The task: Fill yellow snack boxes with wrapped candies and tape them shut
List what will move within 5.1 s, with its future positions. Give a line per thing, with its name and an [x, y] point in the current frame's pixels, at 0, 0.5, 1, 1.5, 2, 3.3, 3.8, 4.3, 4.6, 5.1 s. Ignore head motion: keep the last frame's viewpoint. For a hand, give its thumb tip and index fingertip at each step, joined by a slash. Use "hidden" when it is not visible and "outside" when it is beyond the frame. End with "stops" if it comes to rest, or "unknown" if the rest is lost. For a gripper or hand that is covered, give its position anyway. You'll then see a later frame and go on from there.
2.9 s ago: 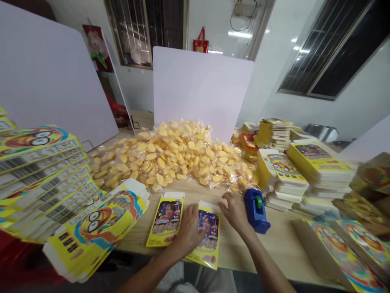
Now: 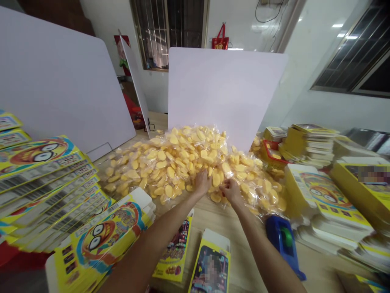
yellow snack box: [211, 269] [211, 269] [211, 269] [211, 269] [211, 269] outside outside outside outside outside
wrapped yellow candy: [209, 173] [205, 184] [209, 202] [216, 207] hidden hidden hidden hidden hidden hidden
wrapped yellow candy: [221, 189] [217, 193] [219, 200] [226, 211] [234, 220] hidden hidden hidden hidden hidden
left hand: [210, 177]/[210, 177] [205, 187]/[203, 187] [220, 196]/[216, 195] [217, 191]/[217, 198] unknown
right hand: [220, 184]/[224, 183] [217, 189]/[221, 189] [218, 204]/[223, 195] [231, 199]/[230, 201] [238, 210]/[237, 214] outside/[226, 290] unknown

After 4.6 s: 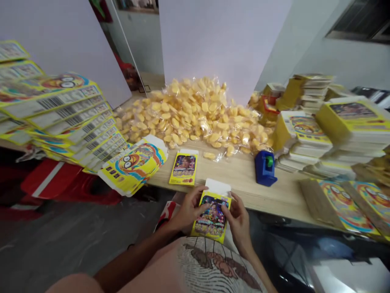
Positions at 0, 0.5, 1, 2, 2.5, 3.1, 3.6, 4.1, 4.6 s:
yellow snack box: [211, 215] [209, 212] [205, 210] [206, 218] [208, 217] [216, 201] [211, 194] [216, 188] [217, 196]
left hand: [210, 204]/[207, 189] [204, 193]/[204, 187] [206, 194]/[205, 194] [208, 195]/[206, 197] [207, 200]/[207, 203] [214, 186]/[213, 180] [215, 180]/[213, 173] [223, 175]/[223, 170] [231, 190]/[234, 185]
right hand: [225, 203]/[231, 192] [224, 202]/[227, 193] [220, 200]/[220, 198] [220, 201]/[221, 203] [220, 207]/[220, 202] [265, 187]/[264, 185] [271, 167]/[269, 170] [270, 180]/[268, 184] [236, 189]/[239, 192]

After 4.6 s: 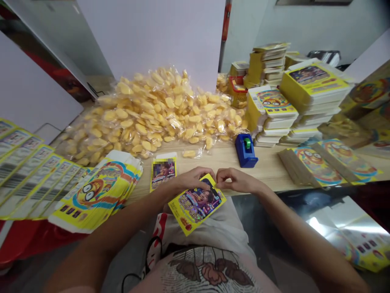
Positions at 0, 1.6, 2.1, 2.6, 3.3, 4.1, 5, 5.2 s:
yellow snack box: [197, 203] [313, 151] [315, 160] stops
yellow snack box: [163, 172] [163, 172] [163, 172] [172, 192] [182, 185] stops
wrapped yellow candy: [189, 154] [189, 154] [189, 154] [189, 154] [195, 149] [172, 159] hidden hidden
wrapped yellow candy: [209, 143] [209, 143] [209, 143] [209, 143] [209, 145] [194, 147] hidden hidden
right hand: [217, 186]/[222, 188] [305, 161]/[308, 162] [191, 166]/[190, 162] [170, 190]/[164, 175] [206, 138]/[208, 140] [196, 139]/[196, 144] [191, 165]/[193, 168] [173, 132]/[175, 126]

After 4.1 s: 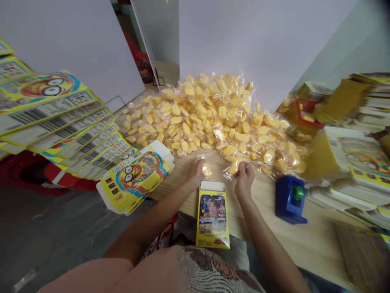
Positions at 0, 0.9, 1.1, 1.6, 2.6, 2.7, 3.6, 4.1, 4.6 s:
yellow snack box: [213, 216] [213, 216] [213, 216] [213, 216] [213, 216] [213, 216] [219, 229] [216, 251] [220, 265]
wrapped yellow candy: hidden hidden hidden [191, 154] [214, 171] [216, 172] hidden hidden hidden
wrapped yellow candy: hidden hidden hidden [221, 152] [234, 173] [233, 176] hidden hidden hidden
right hand: [240, 162]/[236, 166] [223, 187]/[224, 189] [219, 144]/[222, 138] [222, 146]/[222, 143] [238, 163]/[234, 163] [240, 169]/[238, 167] [221, 205]/[224, 206] [221, 219]/[221, 206] [238, 237]/[246, 226]

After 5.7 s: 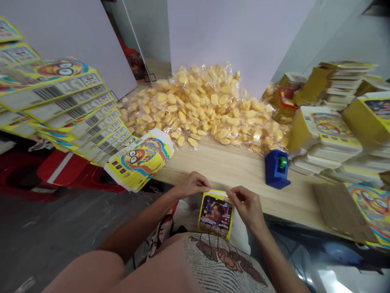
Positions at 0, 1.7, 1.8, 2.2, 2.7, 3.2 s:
yellow snack box: [216, 214] [219, 199] [219, 197] [222, 196] [221, 203] [238, 207]
left hand: [212, 190]/[212, 192] [230, 187]/[226, 180] [230, 186]/[227, 178] [236, 189]/[237, 180] [237, 200]/[242, 192] [248, 201]/[249, 188]
right hand: [229, 192]/[229, 197] [288, 173]/[284, 173] unknown

